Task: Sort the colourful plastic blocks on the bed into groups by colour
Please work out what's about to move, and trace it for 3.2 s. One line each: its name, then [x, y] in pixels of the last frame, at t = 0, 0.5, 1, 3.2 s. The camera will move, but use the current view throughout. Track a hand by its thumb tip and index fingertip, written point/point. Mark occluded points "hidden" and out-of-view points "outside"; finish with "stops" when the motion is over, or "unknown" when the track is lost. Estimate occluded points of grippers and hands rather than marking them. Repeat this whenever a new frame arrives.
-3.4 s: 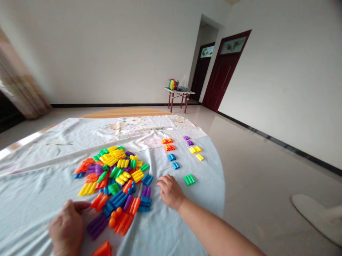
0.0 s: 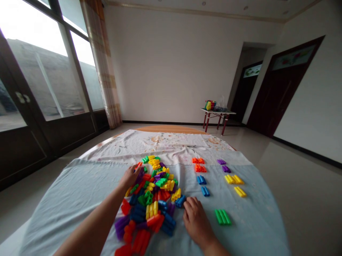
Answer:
left hand: [142, 167]/[140, 166] [119, 183]/[125, 181] unknown
right hand: [188, 210]/[182, 210] [189, 210]/[183, 211] [190, 209]/[183, 208] [180, 200]/[176, 190]

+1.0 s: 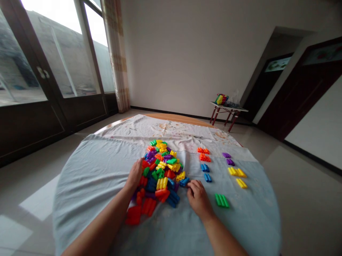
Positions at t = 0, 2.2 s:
right hand: [191, 189]/[186, 188] [185, 180]/[181, 171]

